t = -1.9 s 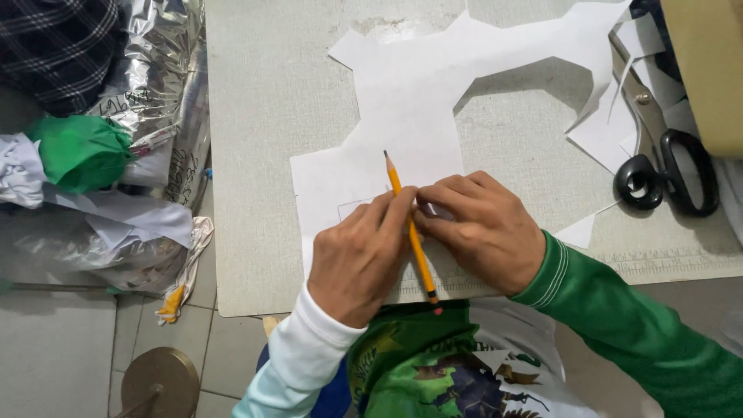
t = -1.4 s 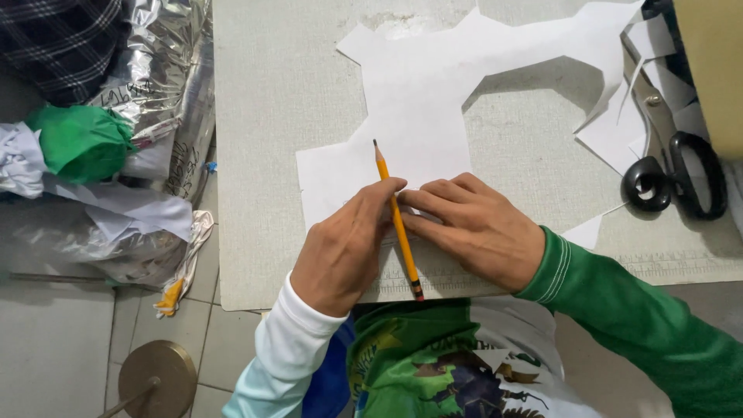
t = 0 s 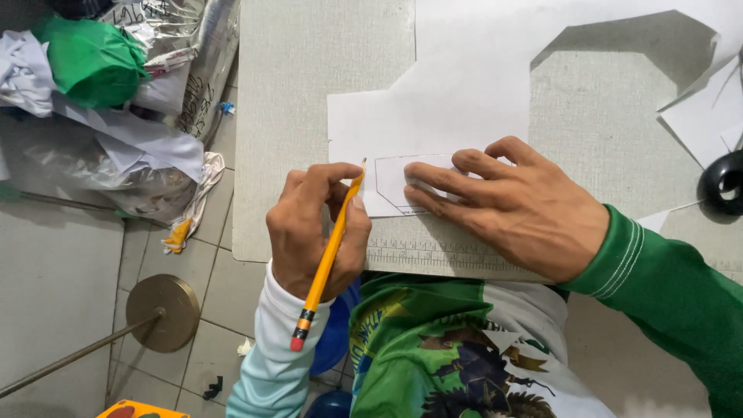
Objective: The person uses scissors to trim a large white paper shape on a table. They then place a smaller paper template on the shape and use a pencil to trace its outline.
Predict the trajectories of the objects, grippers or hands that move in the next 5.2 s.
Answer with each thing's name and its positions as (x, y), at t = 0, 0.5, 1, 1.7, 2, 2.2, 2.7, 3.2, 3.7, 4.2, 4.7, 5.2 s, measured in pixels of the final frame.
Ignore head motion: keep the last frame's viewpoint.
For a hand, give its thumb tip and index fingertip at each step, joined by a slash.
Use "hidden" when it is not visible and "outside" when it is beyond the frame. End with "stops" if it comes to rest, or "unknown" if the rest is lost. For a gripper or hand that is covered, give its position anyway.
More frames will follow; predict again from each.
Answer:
yellow pencil: (331, 253) (349, 251) (354, 253) (344, 291) (351, 290) (359, 290) (379, 289) (417, 295) (370, 315) (382, 293) (402, 295) (331, 222)
left hand: (354, 204)/(355, 176) (364, 203)/(363, 195) (364, 202)/(365, 205) (361, 231)/(364, 227) (359, 228)/(368, 224) (373, 228)/(377, 226) (374, 228)/(380, 228) (399, 235)/(403, 238) (385, 257)/(391, 252) (382, 230)/(384, 226) (399, 235)/(400, 236) (361, 191)/(338, 157)
right hand: (467, 212)/(409, 185) (470, 207)/(410, 185) (470, 208)/(411, 184) (471, 211)/(413, 184) (471, 210)/(413, 185) (471, 210)/(414, 185) (470, 206)/(414, 183) (469, 207)/(415, 185) (473, 205)/(416, 184) (475, 206)/(415, 186) (472, 206)/(414, 186) (486, 208)/(418, 181)

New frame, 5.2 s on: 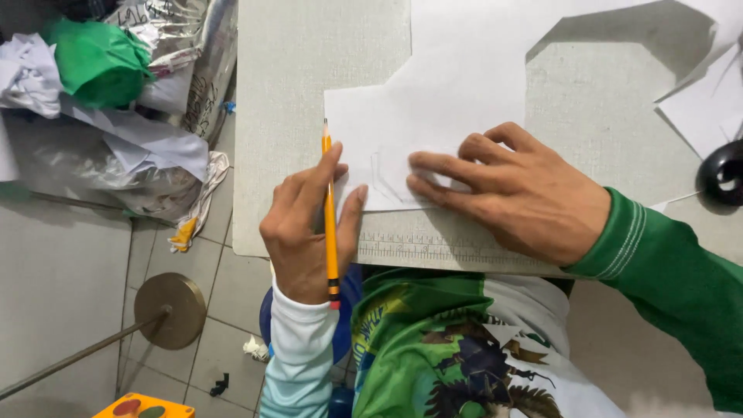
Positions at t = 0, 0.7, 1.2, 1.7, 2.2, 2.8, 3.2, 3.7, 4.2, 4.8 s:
yellow pencil: (330, 215) (346, 218) (377, 101) (395, 104) (389, 108) (409, 174) (567, 83) (552, 102) (548, 107) (536, 113)
small paper template: (435, 174) (455, 126) (479, 121) (479, 125) (478, 128) (490, 116) (471, 124) (463, 132) stops
left hand: (359, 185)/(336, 151) (382, 196)/(355, 152) (425, 107)/(412, 31) (437, 140)/(426, 41) (430, 141)/(425, 46) (484, 162)/(449, 112) (414, 138)/(424, 107) (411, 147)/(422, 124) stops
right hand: (484, 201)/(416, 175) (443, 123)/(486, 83) (510, 153)/(502, 103) (526, 102)/(486, 87) (521, 112)/(498, 88) (479, 113)/(462, 77) (574, 78)/(575, 70) (536, 122)/(540, 104) (537, 117)/(540, 102) (537, 115)/(538, 103)

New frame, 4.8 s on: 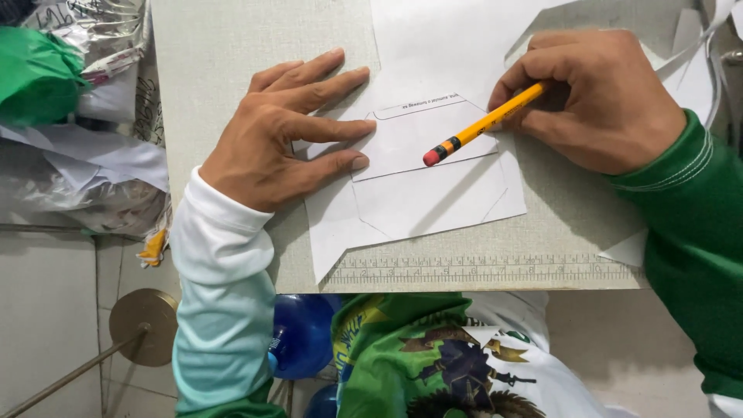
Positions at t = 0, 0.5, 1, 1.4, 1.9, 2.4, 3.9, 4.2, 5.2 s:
yellow pencil: (498, 114) (505, 115) (503, 118) (498, 117) (489, 118) (477, 123) (472, 120) (491, 107) (596, 198)
small paper template: (424, 137) (422, 139) (421, 137) (424, 138) (427, 139) (443, 130) (428, 130) (433, 126) (427, 125)
left hand: (365, 162)/(373, 134) (366, 165)/(372, 134) (366, 167)/(375, 135) (369, 165)/(373, 133) (356, 156)/(406, 122) (371, 165)/(423, 161) (431, 146)/(487, 136) (431, 154)/(493, 139) (439, 153)/(493, 134)
right hand: (500, 116)/(500, 103) (499, 117)/(504, 102) (505, 112)/(503, 101) (498, 116)/(503, 103) (486, 126)/(498, 108) (488, 122)/(492, 109) (491, 119)/(495, 103) (523, 94)/(511, 88) (537, 161)/(535, 128)

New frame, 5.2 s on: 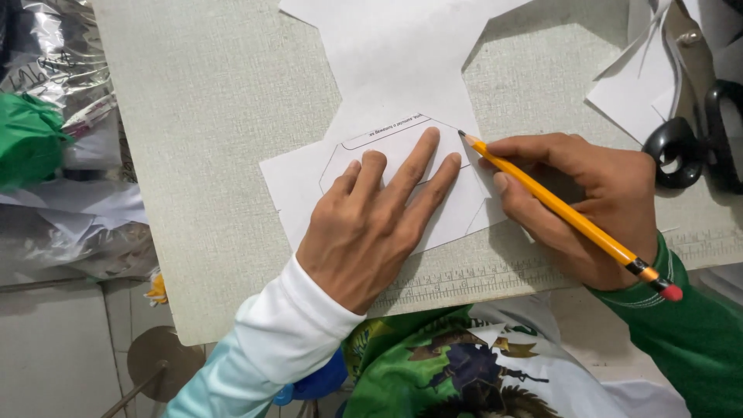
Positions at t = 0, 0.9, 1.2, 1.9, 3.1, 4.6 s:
yellow pencil: (561, 209) (617, 206) (588, 204) (616, 197) (589, 100) (558, 62)
left hand: (406, 177)/(454, 154) (406, 178)/(456, 155) (417, 179)/(456, 155) (416, 180)/(453, 155) (418, 189)/(449, 154) (413, 189)/(447, 157)
right hand: (499, 178)/(493, 145) (541, 186)/(526, 142) (507, 178)/(497, 142) (547, 182)/(532, 135) (519, 110)/(498, 87) (489, 88)/(480, 86)

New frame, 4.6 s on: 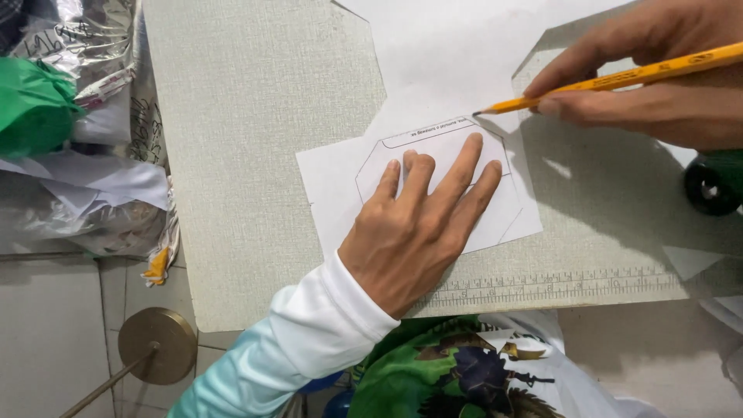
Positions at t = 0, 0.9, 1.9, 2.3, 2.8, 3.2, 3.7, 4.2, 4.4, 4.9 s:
yellow pencil: (621, 79) (480, 172) (421, 194) (357, 166) (299, 210) (305, 231) (310, 229) (295, 272) (265, 305) (333, 293)
small paper template: (431, 156) (424, 169) (449, 162) (423, 174) (420, 170) (417, 171) stops
left hand: (453, 193)/(493, 163) (421, 191)/(442, 179) (415, 186)/(434, 174) (398, 156)/(379, 144) (336, 178)/(352, 143) (343, 188)/(351, 178) (346, 189)/(356, 183) (327, 222)/(337, 222) (307, 245)/(315, 241) (346, 236)/(348, 230)
right hand: (544, 98)/(533, 95) (451, 169)/(439, 145) (452, 178)/(464, 181) (436, 174)/(382, 180) (441, 177)/(386, 185) (437, 185)/(382, 178) (438, 185)/(382, 179) (436, 186)/(382, 180) (435, 187)/(384, 181) (423, 183)/(384, 186)

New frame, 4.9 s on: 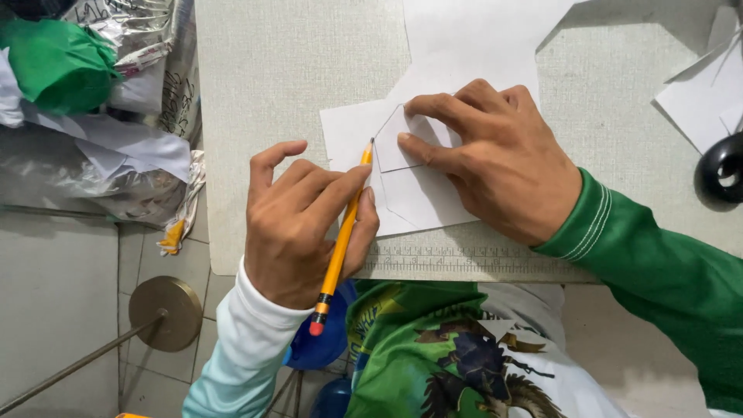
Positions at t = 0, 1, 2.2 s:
yellow pencil: (346, 235) (373, 262) (375, 262)
small paper template: (433, 131) (434, 132) (692, 170)
left hand: (364, 183)/(366, 176) (377, 204)/(384, 198) (410, 232)/(401, 209)
right hand: (441, 147)/(403, 144) (439, 144)/(402, 141) (656, 221)/(681, 180)

